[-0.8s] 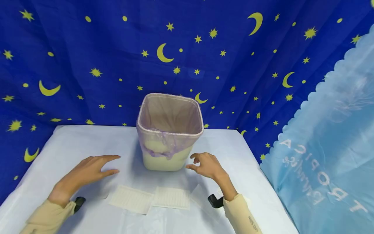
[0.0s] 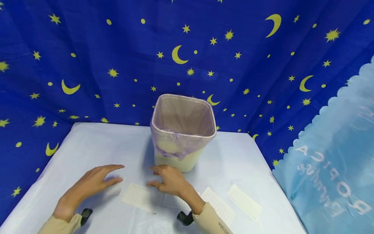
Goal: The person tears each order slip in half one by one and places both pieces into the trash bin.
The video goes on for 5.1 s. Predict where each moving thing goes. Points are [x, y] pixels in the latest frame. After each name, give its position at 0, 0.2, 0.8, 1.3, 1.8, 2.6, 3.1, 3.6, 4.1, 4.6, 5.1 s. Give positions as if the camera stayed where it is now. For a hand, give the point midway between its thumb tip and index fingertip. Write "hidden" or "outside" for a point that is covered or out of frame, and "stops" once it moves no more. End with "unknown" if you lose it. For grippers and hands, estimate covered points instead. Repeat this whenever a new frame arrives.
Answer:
white lined order slip: [112, 190] [112, 190] [112, 190] [112, 190] [104, 185] [101, 185] [102, 185] [110, 182] [128, 178] [156, 178] [172, 177]
left hand: [122, 174] [117, 175] [104, 178] [101, 184] [100, 187] stops
right hand: [146, 177] [128, 178] [106, 177] [105, 178] [104, 184] [103, 191] [99, 191] [110, 184] [131, 178] [156, 177] [167, 174]

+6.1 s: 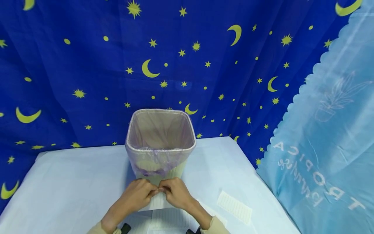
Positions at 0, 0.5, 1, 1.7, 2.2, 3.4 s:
left hand: [152, 195] [150, 195] [150, 201] [146, 200] [146, 200] [149, 204]
right hand: [158, 192] [154, 193] [153, 196] [151, 196] [151, 194] [149, 197]

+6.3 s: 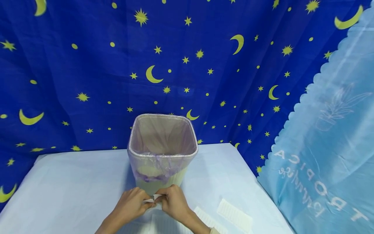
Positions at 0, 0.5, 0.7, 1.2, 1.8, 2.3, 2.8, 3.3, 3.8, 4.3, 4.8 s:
white lined order slip: [154, 200] [159, 199] [158, 199] [157, 199] [156, 201] [158, 200] [160, 198] [159, 199] [164, 194] [163, 191] [162, 172]
left hand: [153, 207] [155, 203] [154, 202] [153, 206] [152, 208] [153, 207] [156, 202] [157, 199] [154, 196] [153, 192] [149, 173]
right hand: [155, 198] [154, 197] [154, 197] [153, 204] [155, 204] [156, 204] [157, 200] [158, 199] [166, 192] [174, 186] [177, 165]

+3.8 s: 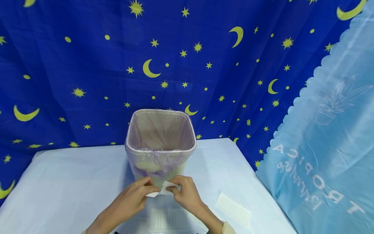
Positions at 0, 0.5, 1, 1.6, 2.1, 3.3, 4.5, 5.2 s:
white lined order slip: [162, 190] [162, 187] [160, 169] [162, 131] [161, 132] hidden hidden hidden
left hand: [152, 192] [152, 189] [148, 170] [148, 129] [150, 128] [158, 135] [140, 177] [133, 202]
right hand: [165, 188] [173, 182] [175, 161] [179, 124] [171, 127] [163, 134] [142, 182] [133, 201]

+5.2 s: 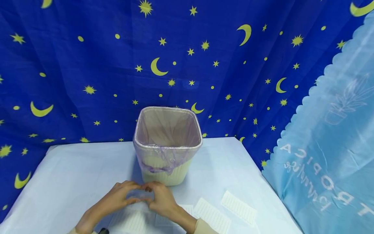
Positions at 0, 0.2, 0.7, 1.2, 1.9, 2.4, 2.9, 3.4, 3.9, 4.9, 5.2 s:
white lined order slip: [131, 222] [131, 222] [131, 222] [132, 220] [132, 218] [137, 210] [147, 206] [152, 208] [156, 206] [153, 209] [154, 208]
left hand: [140, 196] [138, 202] [136, 208] [130, 214] [130, 215] [139, 204] [146, 200] [149, 200] [153, 200] [150, 205] [155, 202]
right hand: [140, 195] [140, 200] [139, 207] [139, 211] [139, 211] [143, 199] [151, 196] [154, 195] [156, 196] [158, 199] [156, 199]

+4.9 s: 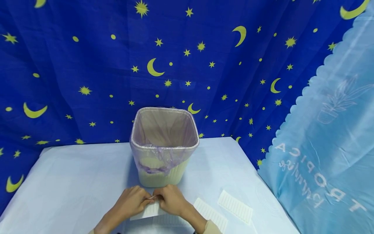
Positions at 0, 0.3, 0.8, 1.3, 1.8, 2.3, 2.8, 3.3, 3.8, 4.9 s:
white lined order slip: [151, 209] [152, 209] [151, 207] [150, 203] [154, 203] stops

